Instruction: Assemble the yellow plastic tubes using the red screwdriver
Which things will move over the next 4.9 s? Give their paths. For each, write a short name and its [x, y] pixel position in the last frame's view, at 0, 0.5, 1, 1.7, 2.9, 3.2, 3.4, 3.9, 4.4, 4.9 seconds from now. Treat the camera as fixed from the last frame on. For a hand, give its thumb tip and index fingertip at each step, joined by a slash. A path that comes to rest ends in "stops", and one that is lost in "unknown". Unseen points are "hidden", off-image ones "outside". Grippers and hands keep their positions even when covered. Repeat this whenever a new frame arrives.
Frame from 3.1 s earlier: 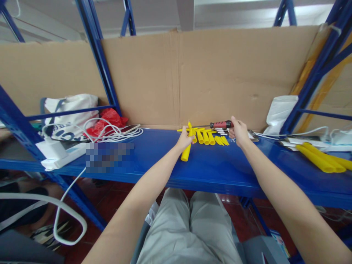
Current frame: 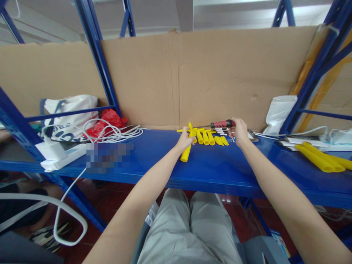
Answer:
red and black screwdriver: [220, 125] [220, 125] [220, 125] [220, 125] [224, 130] [218, 135] [212, 139] [203, 147] stops
left hand: [195, 137]/[191, 130] [195, 137]/[191, 130] [195, 137]/[191, 130] [194, 137]/[191, 130] [195, 138]/[191, 130] [195, 137]/[191, 130] [196, 137]/[193, 129] [201, 141]/[200, 132] [205, 145]/[205, 134] [203, 141]/[202, 131]
right hand: [231, 114]/[232, 121] [232, 114]/[234, 121] [230, 113]/[233, 122] [230, 113]/[232, 122] [234, 120]/[235, 125] [226, 125]/[229, 129] [217, 130]/[222, 135] [205, 144]/[210, 145] [205, 133]/[208, 134] [207, 133]/[210, 134]

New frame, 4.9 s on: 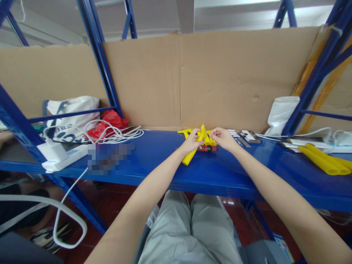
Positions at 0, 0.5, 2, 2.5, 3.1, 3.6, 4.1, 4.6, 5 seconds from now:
yellow T-shaped plastic tube handle: [193, 150] [191, 148] [200, 149] [199, 148] [196, 146] [193, 146] stops
thin metal scraper blade: hidden hidden hidden hidden hidden hidden hidden [215, 146] [227, 129]
left hand: [204, 142]/[203, 132] [197, 139]/[196, 129] [210, 140]/[213, 135] [208, 139]/[213, 136] [202, 135]/[206, 131] [200, 135]/[198, 128] [197, 141]/[208, 133] [199, 146]/[210, 141] [196, 145]/[208, 139]
right hand: [208, 134]/[211, 136] [237, 138]/[236, 140] [209, 132]/[206, 138] [209, 137]/[211, 138] [216, 135]/[215, 134] [237, 137]/[233, 134] unknown

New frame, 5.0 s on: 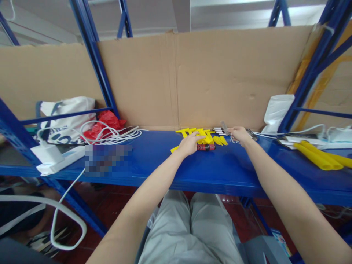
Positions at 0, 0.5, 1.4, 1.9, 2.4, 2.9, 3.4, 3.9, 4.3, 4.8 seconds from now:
yellow T-shaped plastic tube handle: [191, 143] [192, 143] [193, 143] [193, 143] [193, 143] [193, 143] [193, 143] [193, 144] [194, 141] [197, 138]
thin metal scraper blade: [224, 128] [241, 139] stops
small yellow plastic clamp plate: hidden hidden hidden [212, 135] [224, 138] [221, 140] stops
left hand: [194, 144]/[206, 138] [194, 144]/[206, 138] [197, 145]/[208, 139] [199, 144]/[208, 134] [198, 145]/[207, 135] [197, 145]/[207, 135] [197, 145]/[207, 135] [198, 144]/[207, 134] [196, 143]/[204, 132] [196, 142]/[203, 131]
right hand: [227, 130]/[227, 133] [241, 136]/[245, 136] [217, 134]/[214, 128] [214, 135]/[208, 135] [228, 136]/[226, 133] [225, 138]/[224, 139] [222, 141]/[218, 143] [223, 142]/[221, 145] [209, 134]/[206, 136] [207, 133]/[203, 131]

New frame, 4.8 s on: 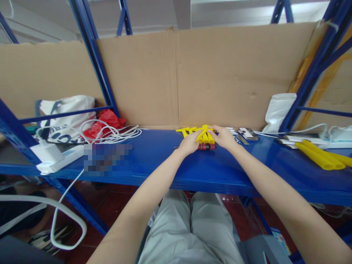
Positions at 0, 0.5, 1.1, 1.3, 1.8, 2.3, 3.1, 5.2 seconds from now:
yellow T-shaped plastic tube handle: [197, 137] [210, 131] [210, 130] [205, 130] [197, 131] [185, 130] [182, 135] [184, 134]
left hand: [197, 141]/[204, 130] [208, 146]/[214, 135] [211, 147]/[212, 135] [207, 144]/[208, 135] [202, 136]/[202, 131] [189, 133]/[189, 129] [188, 139]/[186, 136] [185, 140]/[189, 135]
right hand: [207, 132]/[203, 130] [224, 122]/[222, 119] [210, 126]/[213, 116] [207, 127]/[203, 123] [205, 128]/[199, 127] [205, 129]/[200, 134] [214, 133]/[213, 139] [286, 133]/[288, 133]

